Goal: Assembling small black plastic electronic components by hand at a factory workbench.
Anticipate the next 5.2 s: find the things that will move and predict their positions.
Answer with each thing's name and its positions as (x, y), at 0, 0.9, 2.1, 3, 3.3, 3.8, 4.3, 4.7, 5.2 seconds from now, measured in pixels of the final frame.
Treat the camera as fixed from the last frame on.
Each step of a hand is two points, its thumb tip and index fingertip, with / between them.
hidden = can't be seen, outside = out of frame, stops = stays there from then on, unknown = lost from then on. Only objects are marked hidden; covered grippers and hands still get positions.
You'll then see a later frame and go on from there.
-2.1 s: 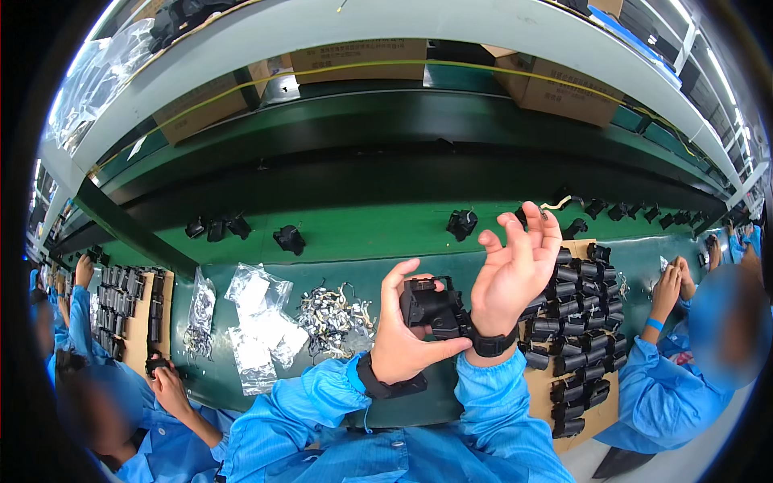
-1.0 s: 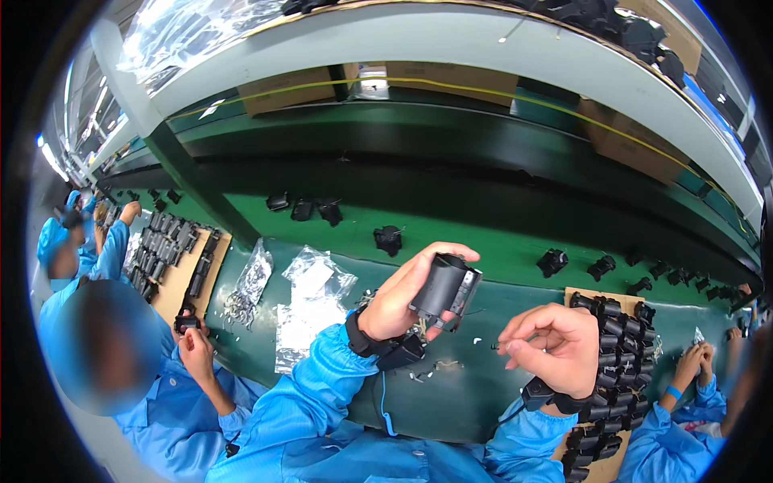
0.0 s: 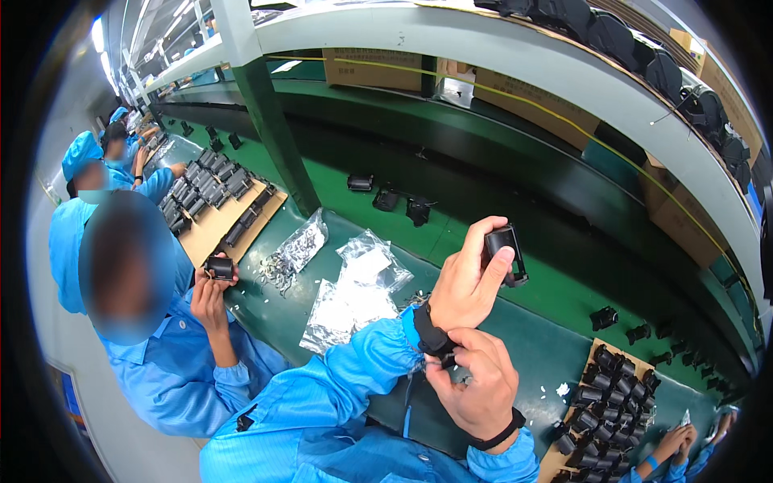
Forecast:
black plastic housing: (505, 255) (514, 314) (524, 313) (532, 301) (533, 298) (536, 321) (532, 341) (527, 345) (519, 353)
small metal lever with spring: hidden (519, 369) (511, 355) (518, 334) (516, 328) (531, 348) (516, 362) (511, 368) hidden
left hand: (506, 248)/(503, 221) (507, 297)/(536, 268) (520, 307)/(539, 264) (526, 294)/(531, 277) (529, 337)/(538, 260) (517, 347)/(543, 278) (522, 374)/(551, 295) (505, 378)/(554, 314) (507, 375)/(561, 311)
right hand: (430, 360)/(456, 348) (532, 379)/(538, 369) (516, 365)/(515, 345) (514, 345)/(520, 331) (528, 335)/(532, 324) (533, 356)/(533, 331) (527, 376)/(530, 348) (523, 380)/(524, 362) (522, 379)/(525, 357)

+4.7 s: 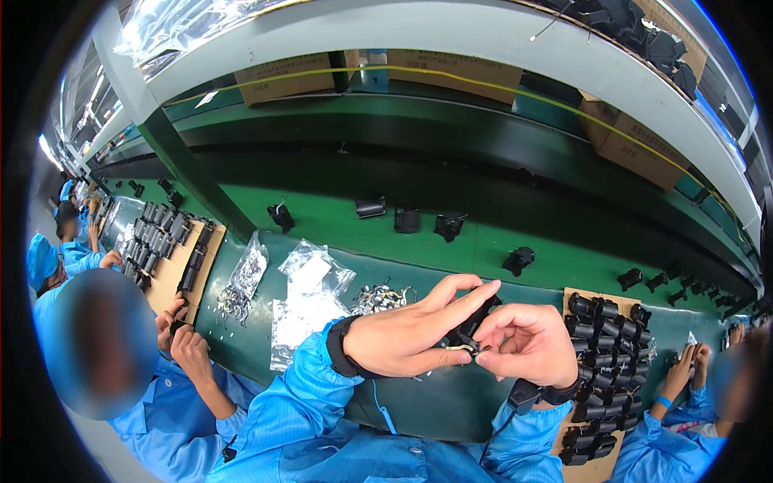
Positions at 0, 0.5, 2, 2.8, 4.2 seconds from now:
black plastic housing: (473, 321) (468, 331) (467, 298) (467, 310) (458, 262)
small metal lever with spring: (463, 349) hidden (458, 317) (458, 329) hidden
left hand: (460, 360)/(495, 283) (464, 356)/(500, 278) (459, 332)/(477, 263) (464, 350)/(479, 272) (449, 299)/(472, 275)
right hand: (480, 358)/(474, 339) (483, 355)/(479, 333) (478, 342)/(472, 324) (469, 350)/(468, 339) (492, 298)/(481, 291)

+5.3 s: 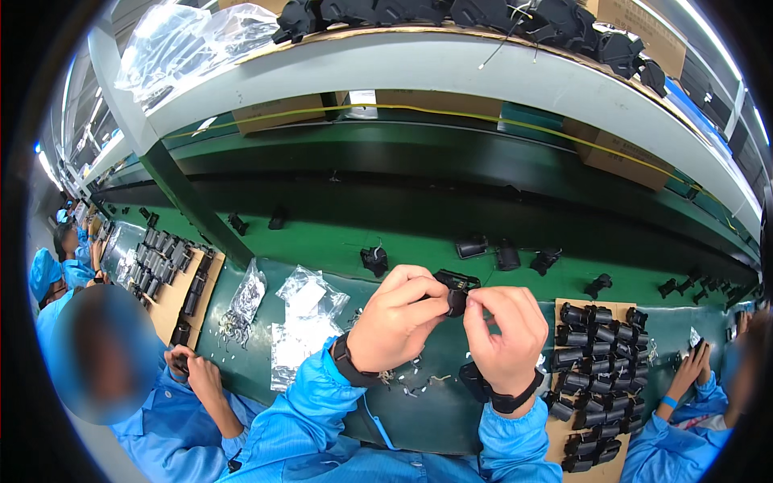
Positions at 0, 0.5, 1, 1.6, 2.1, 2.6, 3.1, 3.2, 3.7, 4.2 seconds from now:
black plastic housing: (455, 291) (450, 314) (441, 320) (354, 245) (488, 265) stops
small metal lever with spring: hidden hidden hidden (434, 381) (434, 381) (437, 381) (473, 333) (474, 328) (483, 316) (493, 313)
left hand: (438, 318)/(448, 307) (439, 339)/(444, 323) (438, 324)/(441, 318) (364, 232)/(365, 238) (369, 229)/(360, 230) (369, 242)/(373, 228) (456, 347)/(467, 346) (459, 344)/(471, 340) (469, 324)/(474, 314) (483, 320)/(486, 318)
right hand: (475, 306)/(475, 294) (470, 330)/(464, 309) (457, 340)/(462, 307) (501, 293)/(511, 263) (446, 357)/(442, 351) (448, 382)/(447, 374) (473, 356)/(471, 348) (476, 351)/(472, 341) (487, 325)/(488, 316) (501, 317)/(501, 310)

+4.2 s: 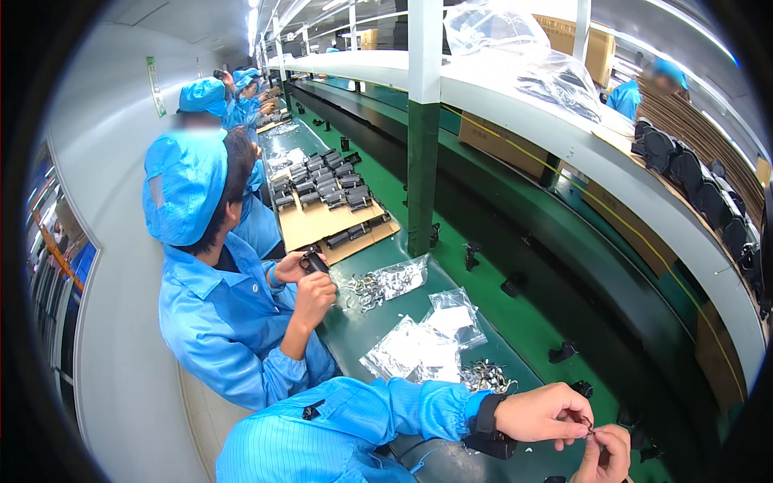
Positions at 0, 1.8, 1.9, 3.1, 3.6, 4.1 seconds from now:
black plastic housing: hidden hidden hidden (578, 427) (588, 400) (583, 405)
small metal lever with spring: (592, 430) (548, 456) (546, 457) hidden (608, 450) (580, 464)
left hand: (585, 431)/(583, 431) (556, 469)/(561, 470) (553, 470)/(560, 471) (563, 448)/(602, 407) (562, 431)/(597, 367) (552, 417)/(600, 383)
right hand: (594, 436)/(600, 431) (553, 471)/(565, 466) (554, 473)/(564, 468) (552, 455)/(625, 451) (608, 457)/(615, 453) (592, 475)/(622, 457)

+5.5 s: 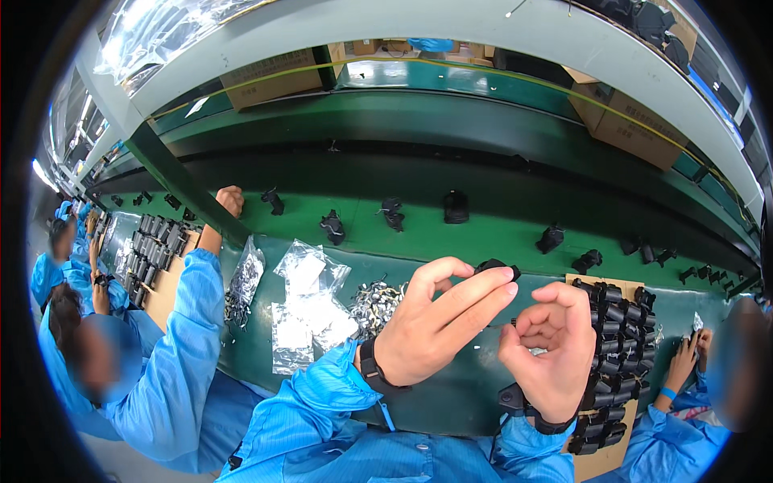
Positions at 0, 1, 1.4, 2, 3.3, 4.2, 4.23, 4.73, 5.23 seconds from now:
black plastic housing: (495, 273) (479, 318) (476, 323) (478, 320) (480, 332) (468, 320) (467, 320) (462, 310) (469, 271)
small metal lever with spring: (512, 322) (505, 340) (502, 344) (496, 345) (473, 327) (447, 294) (447, 293) (442, 289) hidden
left hand: (468, 307)/(504, 287) (462, 363)/(502, 299) (467, 358)/(501, 325) (464, 346)/(483, 339) (459, 316)/(495, 293) (459, 312)/(478, 292) (458, 311)/(477, 290) (457, 317)/(464, 272) (456, 305)/(463, 295)
right hand: (504, 332)/(537, 293) (508, 341)/(531, 303) (508, 349)/(526, 309) (503, 348)/(512, 318) (491, 324)/(489, 317) (478, 337)/(476, 323) (479, 335)/(477, 322) (489, 308)/(495, 295) (490, 323)/(485, 315)

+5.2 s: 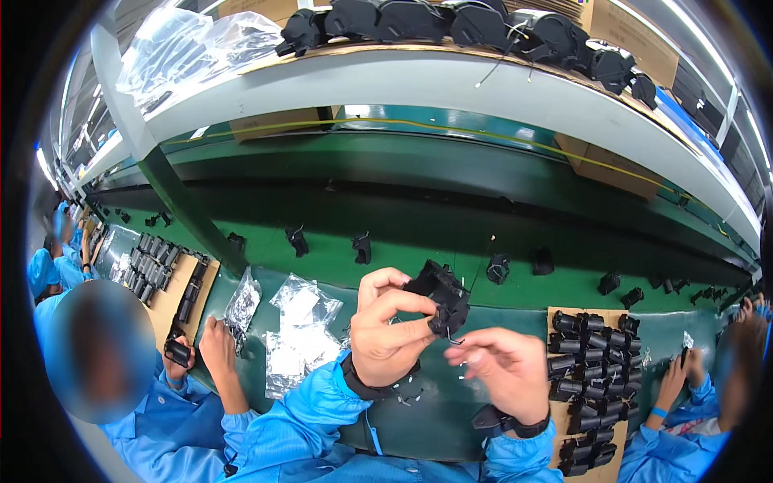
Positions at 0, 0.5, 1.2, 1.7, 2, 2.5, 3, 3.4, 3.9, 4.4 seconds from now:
black plastic housing: (440, 298) (462, 307) (464, 314) (397, 241) (373, 239) (379, 248) (404, 260) (404, 260) (414, 258) (432, 260)
small metal lever with spring: hidden hidden hidden (411, 397) (411, 397) (411, 397) (411, 397) (413, 393) (418, 384) (419, 371)
left hand: (438, 334)/(443, 324) (448, 346)/(456, 336) (450, 346)/(453, 336) (406, 273)/(403, 273) (379, 246)/(376, 241) (382, 257)/(378, 255) (391, 271)/(385, 259) (405, 273)/(411, 251) (406, 288)/(408, 268) (438, 305)/(446, 285)
right hand: (468, 349)/(464, 342) (475, 339)/(483, 337) (477, 333)/(484, 317) (500, 315)/(544, 267) (502, 313)/(530, 274) (426, 337)/(423, 326) (426, 389)/(422, 384) (427, 396)/(428, 390) (429, 389)/(433, 381) (460, 353)/(460, 347)

